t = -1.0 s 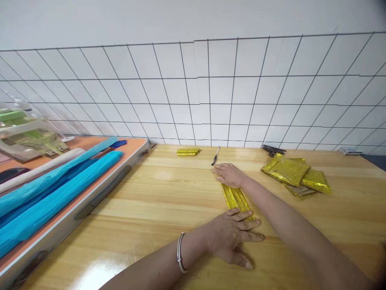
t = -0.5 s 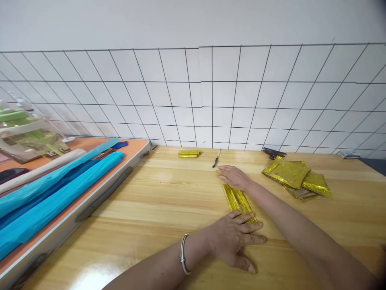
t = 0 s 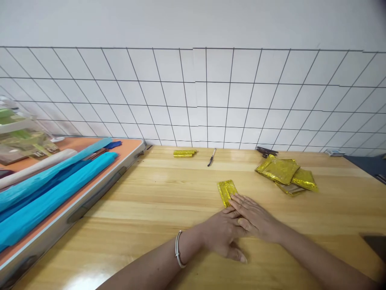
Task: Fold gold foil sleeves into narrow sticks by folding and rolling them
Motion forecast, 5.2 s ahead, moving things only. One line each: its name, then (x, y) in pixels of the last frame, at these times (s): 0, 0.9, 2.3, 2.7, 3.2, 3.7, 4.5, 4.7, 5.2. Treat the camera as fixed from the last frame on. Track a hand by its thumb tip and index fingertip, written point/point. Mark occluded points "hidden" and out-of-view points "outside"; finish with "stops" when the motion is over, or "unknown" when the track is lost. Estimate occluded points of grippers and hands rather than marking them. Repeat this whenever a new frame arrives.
folded gold foil sleeve: (232, 201) (233, 204) (222, 189) (222, 188) (222, 192) (223, 195) (224, 198) (224, 198) (227, 192)
left hand: (247, 264)/(260, 234) (232, 199)/(238, 188) (207, 198)/(216, 186) (205, 196)/(216, 185) (224, 207)/(228, 191) (224, 197)/(227, 187) (224, 201)/(226, 185) (225, 198)/(230, 185) (227, 189)/(235, 181)
right hand: (241, 223)/(232, 203) (240, 229)/(232, 203) (240, 208)/(232, 198) (239, 201)/(229, 197) (235, 204)/(229, 202) (232, 213)/(229, 194) (225, 216)/(223, 192) (236, 217)/(229, 197) (246, 195)/(234, 189)

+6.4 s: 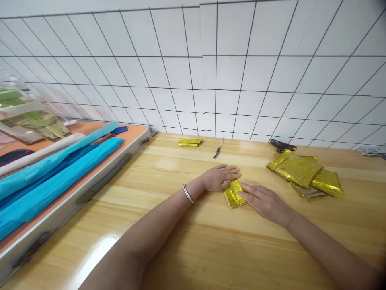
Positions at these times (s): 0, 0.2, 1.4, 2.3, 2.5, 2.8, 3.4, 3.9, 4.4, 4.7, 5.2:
left hand: (230, 184)/(242, 176) (231, 185)/(241, 176) (232, 205)/(237, 202) (230, 204)/(233, 203) (231, 204)/(233, 203) (230, 202)/(230, 203) (227, 201)/(226, 205) (229, 204)/(233, 201) (234, 214)/(241, 208) (235, 215)/(240, 210) (249, 231)/(244, 206)
right hand: (250, 200)/(239, 194) (248, 199)/(239, 198) (246, 203)/(240, 202) (244, 202)/(240, 201) (244, 201)/(243, 202) (244, 200)/(247, 203) (245, 198)/(249, 203) (245, 200)/(248, 201) (246, 197)/(249, 200) (246, 198)/(248, 200) (248, 199)/(244, 198)

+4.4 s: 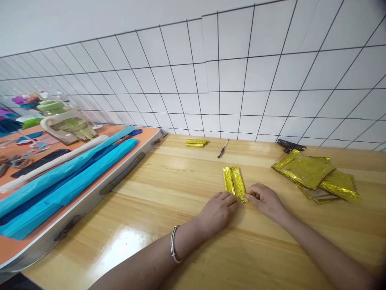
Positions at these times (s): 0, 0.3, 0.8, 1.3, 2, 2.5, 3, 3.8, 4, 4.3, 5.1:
folded gold foil sleeve: (235, 184) (235, 184) (235, 184) (245, 185) stops
left hand: (235, 212)/(242, 206) (236, 213)/(241, 208) (249, 229)/(245, 205) (251, 231)/(247, 206) (249, 231)/(249, 208) (252, 231)/(250, 202) (249, 233)/(247, 202) (248, 233)/(246, 202) unknown
right hand: (248, 196)/(251, 200) (249, 197)/(251, 200) (251, 199)/(246, 197) (253, 202)/(250, 204) (253, 204)/(250, 204) (252, 201)/(250, 202) (252, 204)/(249, 200) (250, 204)/(249, 199) (251, 204)/(249, 200) (251, 205)/(248, 199) (254, 203)/(248, 201)

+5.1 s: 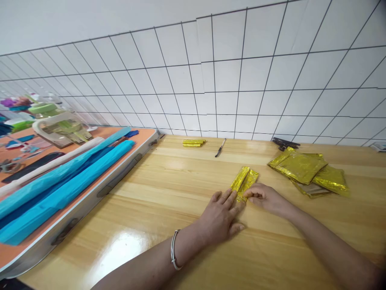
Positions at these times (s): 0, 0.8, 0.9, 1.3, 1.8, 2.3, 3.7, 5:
folded gold foil sleeve: (244, 184) (245, 184) (244, 185) (243, 184) (245, 184) (253, 202) (238, 201) (237, 187)
left hand: (244, 228)/(244, 203) (244, 231)/(242, 204) (242, 232)/(242, 205) (233, 229)/(235, 198) (237, 225)/(239, 199) (232, 215)/(239, 200) (233, 196)/(238, 185) unknown
right hand: (251, 199)/(245, 197) (244, 223)/(240, 199) (245, 223)/(240, 199) (246, 224)/(238, 203) (243, 225)/(237, 204) (254, 222)/(242, 212) (252, 204)/(247, 189) (241, 201)/(238, 172)

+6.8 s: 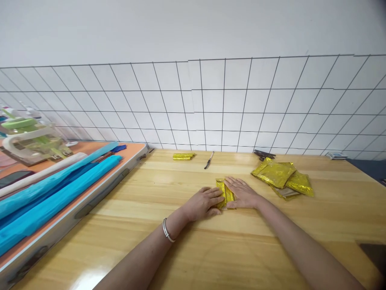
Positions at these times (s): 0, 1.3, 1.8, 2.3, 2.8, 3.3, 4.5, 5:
left hand: (221, 214)/(227, 199) (219, 204)/(220, 207) (217, 199)/(217, 204) (216, 200)/(215, 203) (223, 212)/(225, 211) (227, 217)/(226, 214) (216, 207)/(218, 211) (230, 227)/(238, 213)
right hand: (229, 208)/(225, 181) (235, 204)/(233, 205) (234, 200)/(235, 204) (234, 200)/(236, 203) (236, 202)/(236, 200) (241, 201)/(236, 201) (245, 210)/(234, 205) (243, 203)/(237, 195)

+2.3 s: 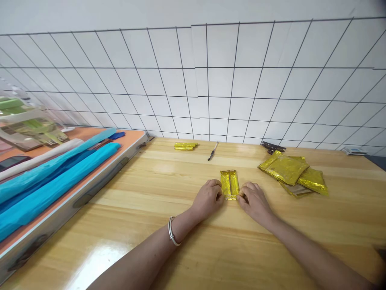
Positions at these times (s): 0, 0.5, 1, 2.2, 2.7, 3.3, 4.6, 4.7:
left hand: (221, 195)/(220, 198) (229, 208)/(231, 207) (233, 214)/(232, 210) (222, 203)/(223, 207) (237, 225)/(246, 211) (208, 186)/(213, 186) (218, 195)/(227, 190) (219, 194)/(227, 190)
right hand: (240, 196)/(242, 199) (242, 197)/(242, 196) (249, 198)/(242, 197) (252, 207)/(241, 201) (250, 200)/(244, 191) (248, 206)/(241, 194) (253, 199)/(245, 197) (254, 199)/(246, 195)

